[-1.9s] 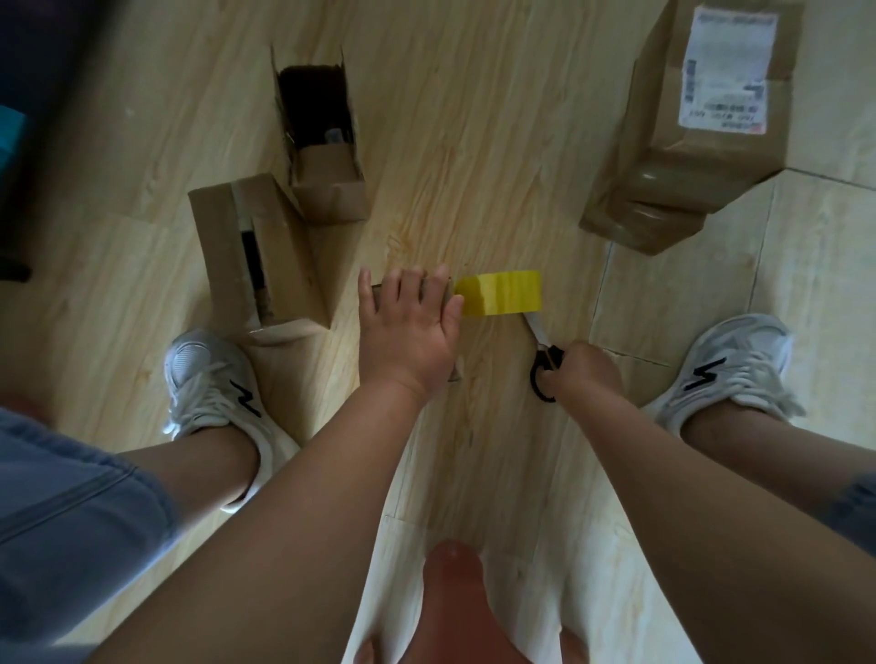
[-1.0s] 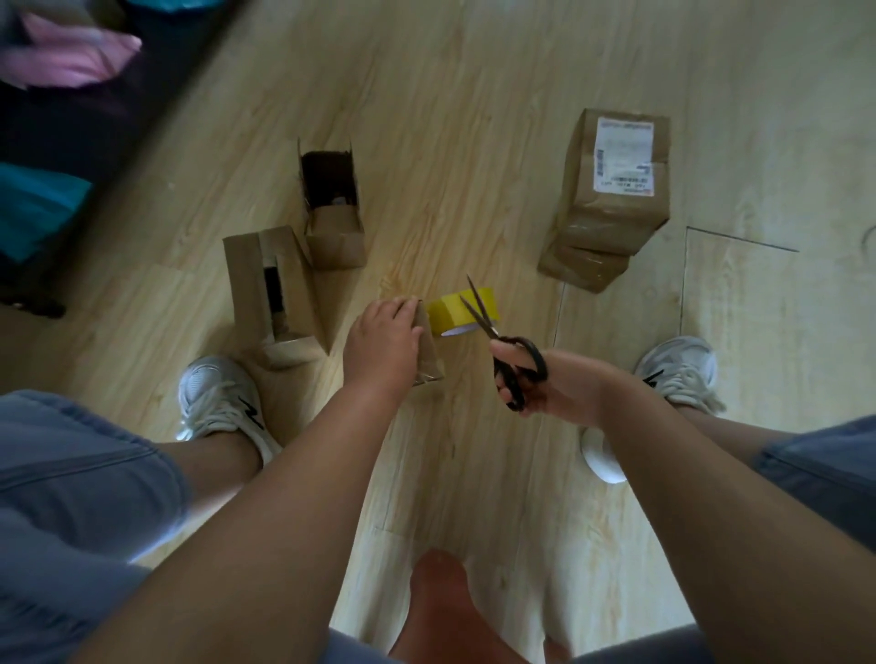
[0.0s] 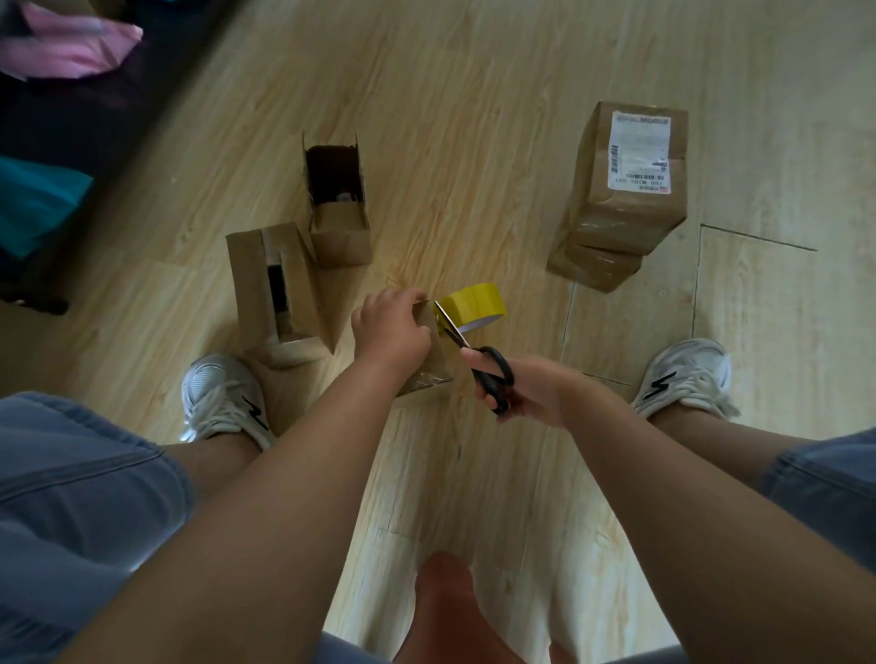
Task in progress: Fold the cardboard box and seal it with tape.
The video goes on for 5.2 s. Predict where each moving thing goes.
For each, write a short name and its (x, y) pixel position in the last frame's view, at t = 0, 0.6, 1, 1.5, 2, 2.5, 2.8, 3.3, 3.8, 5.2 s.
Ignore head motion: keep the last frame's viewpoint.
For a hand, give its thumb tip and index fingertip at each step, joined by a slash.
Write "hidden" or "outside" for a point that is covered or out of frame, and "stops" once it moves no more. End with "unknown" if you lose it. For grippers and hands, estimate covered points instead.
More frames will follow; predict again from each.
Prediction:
small brown cardboard box: (416, 353) (421, 327) stops
yellow tape roll: (471, 308) (475, 303) (463, 284) (465, 290) (470, 297) (486, 314) (498, 316) (524, 311) (510, 312) (519, 333)
black-handled scissors: (474, 357) (480, 354) (480, 355) (511, 384) (523, 372) (528, 381) stops
left hand: (419, 324)/(422, 289) (451, 292)/(454, 288) (451, 292)/(453, 291) (448, 288)/(451, 283) (461, 298)/(467, 288) (476, 302)/(486, 298) (469, 288)/(478, 272) (438, 323)/(449, 286) (483, 308)/(476, 289) (483, 301)/(493, 303)
right hand: (454, 355)/(471, 391) (460, 354)/(475, 383) (463, 360)/(486, 393) (494, 397)/(533, 416) (532, 394)/(544, 398) (500, 341)/(506, 266) (500, 333)/(508, 292) (521, 336)/(543, 300) (501, 334)/(525, 299) (493, 358)/(512, 348)

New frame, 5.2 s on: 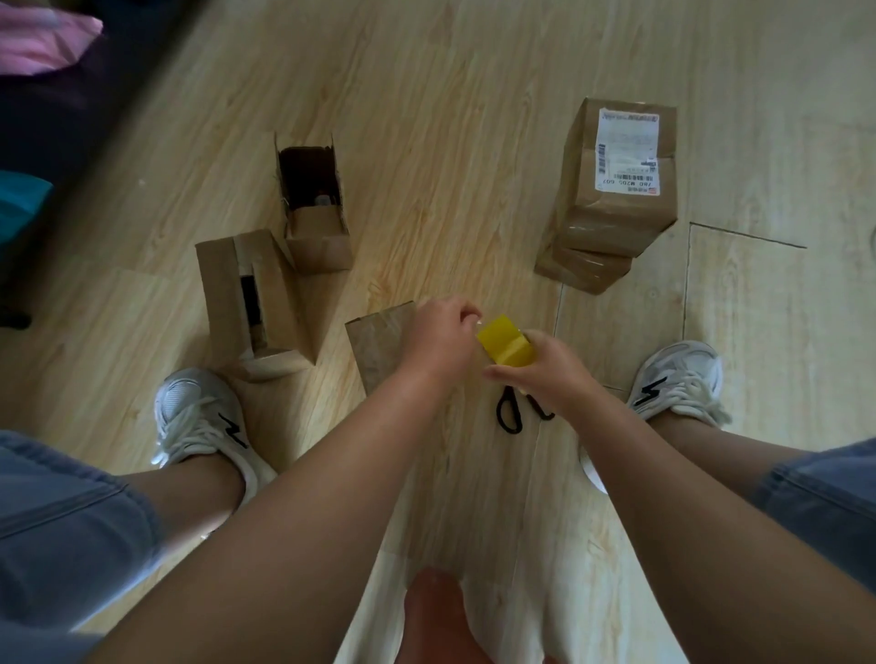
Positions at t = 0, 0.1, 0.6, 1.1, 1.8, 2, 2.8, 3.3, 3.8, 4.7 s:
small brown cardboard box: (383, 345) (383, 345) (405, 334) (394, 335) (376, 346) (377, 347) (367, 332) (380, 390) (370, 386) (373, 394)
yellow tape roll: (505, 344) (501, 343) (535, 340) (522, 355) (519, 366) stops
left hand: (468, 311)/(478, 312) (466, 305)/(475, 307) (395, 309)/(391, 291) (399, 309)/(393, 295) (375, 321)/(371, 308) (376, 322)/(368, 308) (407, 290)/(404, 272) (439, 341)/(400, 263) (436, 310)/(406, 250) (439, 323)/(440, 275)
right hand: (479, 369)/(499, 358) (477, 365)/(492, 355) (512, 355)/(525, 354) (522, 362)/(515, 368) (418, 330)/(418, 304) (429, 329)/(424, 324) (468, 274)/(462, 271) (491, 289)/(490, 270) (500, 273)/(487, 277) (466, 278)/(462, 305)

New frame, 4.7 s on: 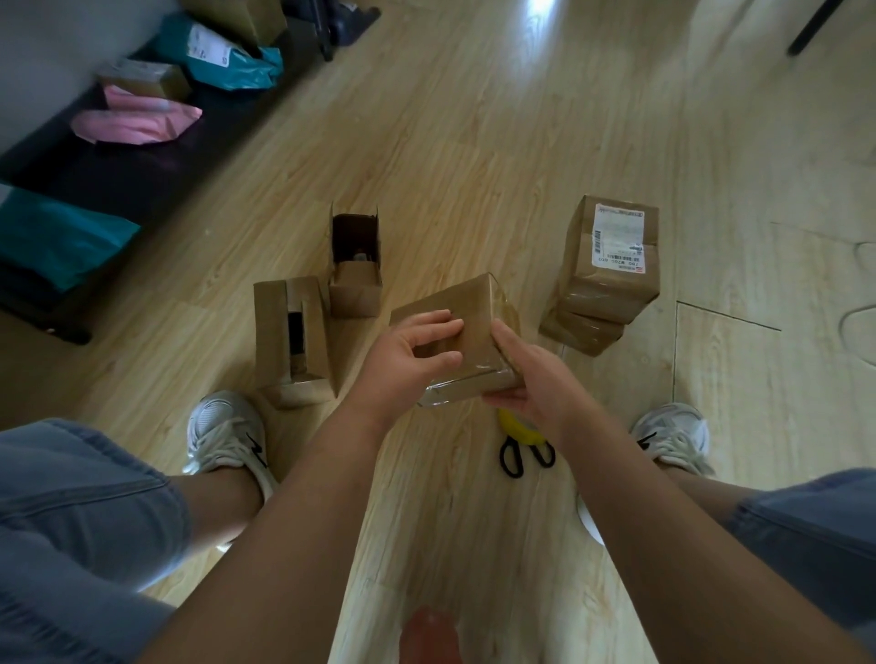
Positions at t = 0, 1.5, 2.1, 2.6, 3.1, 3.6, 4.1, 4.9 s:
small brown cardboard box: (458, 340) (422, 352) stops
yellow tape roll: (521, 423) (521, 423) (521, 423) (521, 423) (521, 423) (521, 423) (532, 404) (481, 382)
left hand: (461, 356)/(465, 318) (428, 375)/(389, 367) (427, 367)/(390, 373) (426, 368)/(391, 374) (426, 367)/(391, 371) (422, 359)/(371, 362) (442, 398)/(452, 394) (477, 362)/(456, 330)
right hand: (487, 320)/(479, 347) (452, 350)/(451, 321) (453, 365)/(457, 362) (454, 372)/(454, 368) (455, 370)/(457, 376) (542, 392)/(532, 395) (545, 436)/(530, 430) (512, 392)/(493, 377)

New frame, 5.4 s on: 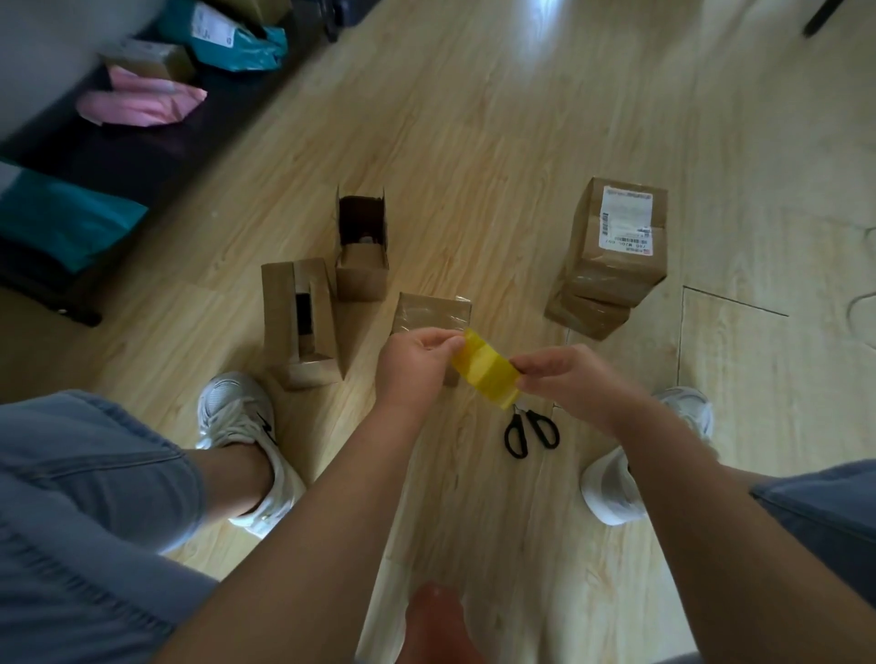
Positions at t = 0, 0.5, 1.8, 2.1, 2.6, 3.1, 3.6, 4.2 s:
yellow tape roll: (486, 368) (496, 401) (502, 389) (493, 383) (508, 348) (490, 349) stops
left hand: (460, 336)/(466, 334) (447, 378)/(458, 388) (419, 350)/(434, 360) (401, 337)/(415, 345) (376, 322)/(383, 324) (380, 343)/(388, 346) (386, 345)/(378, 346) (393, 339)/(384, 323)
right hand: (514, 381)/(496, 371) (501, 401)/(495, 398) (471, 366)/(490, 389) (469, 357)/(496, 387) (487, 334)/(527, 354) (480, 341)/(501, 354) (472, 339)/(489, 341) (469, 340)/(486, 344)

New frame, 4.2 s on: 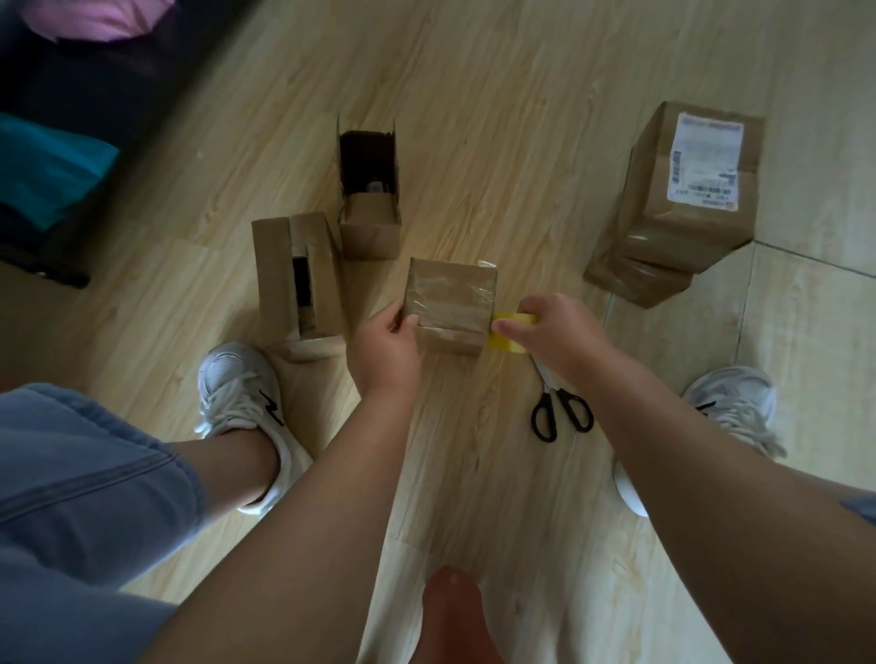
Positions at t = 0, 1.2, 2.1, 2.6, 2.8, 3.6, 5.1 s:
yellow tape roll: (516, 333) (516, 332) (519, 320) (526, 321) stops
black-handled scissors: (553, 393) (553, 393) (553, 393) (553, 393) (553, 393) (551, 392) (521, 366)
left hand: (407, 315)/(396, 294) (477, 331)/(477, 326) (479, 331)/(474, 323) (487, 333)/(473, 323) (489, 332)/(475, 322) (489, 331)/(475, 319) (470, 321)/(481, 315)
right hand: (497, 316)/(516, 319) (499, 320)/(517, 331) (514, 312)/(519, 313) (553, 314)/(568, 302) (564, 382)/(580, 390) (550, 408)/(565, 425) (509, 362)/(506, 395)

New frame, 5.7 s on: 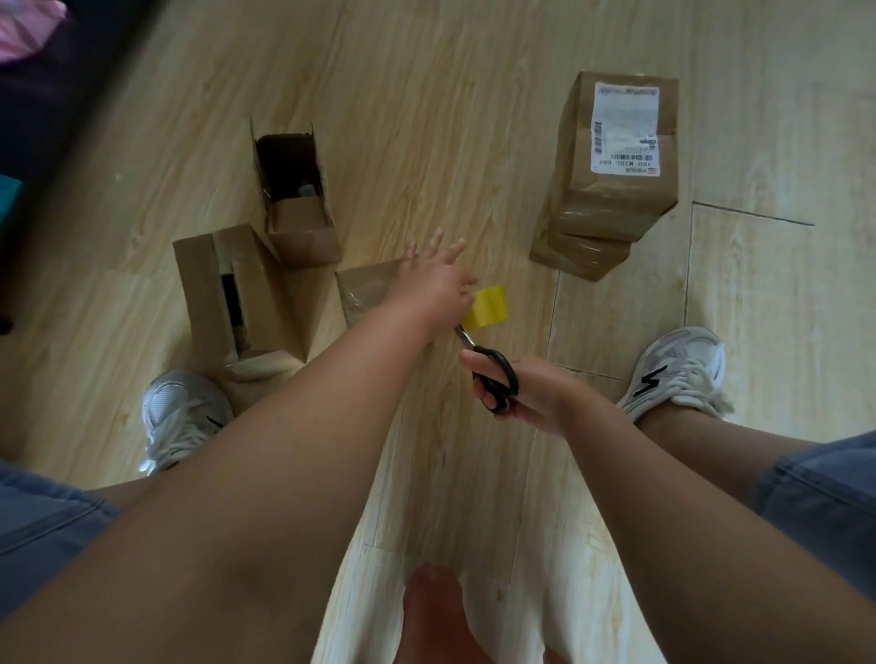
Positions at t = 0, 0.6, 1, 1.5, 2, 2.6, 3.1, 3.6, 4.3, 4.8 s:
small brown cardboard box: (379, 297) (379, 297) (379, 297) (379, 297) (379, 297) (379, 297) (379, 297) (379, 297) (387, 306) (410, 225)
yellow tape roll: (482, 307) (478, 295) (479, 296) (487, 284) (499, 292) (470, 320) (474, 340) (524, 331) (528, 360) (528, 393)
black-handled scissors: (480, 361) (482, 376) (509, 369) stops
left hand: (471, 287)/(477, 273) (476, 290)/(472, 283) (473, 294)/(473, 284) (480, 288)/(487, 274) (481, 293)/(497, 257) (443, 303)/(436, 279) (431, 296)/(436, 302) (429, 332)/(436, 291) (380, 334)/(355, 247) (405, 258)/(352, 132)
right hand: (454, 358)/(475, 392) (455, 383)/(483, 412) (509, 391)/(534, 391) (522, 308)/(530, 264) (499, 327)/(506, 308) (478, 352)/(482, 325) (471, 345)/(479, 341) (514, 352)/(529, 362) (537, 384)/(524, 380) (510, 167)/(489, 154)

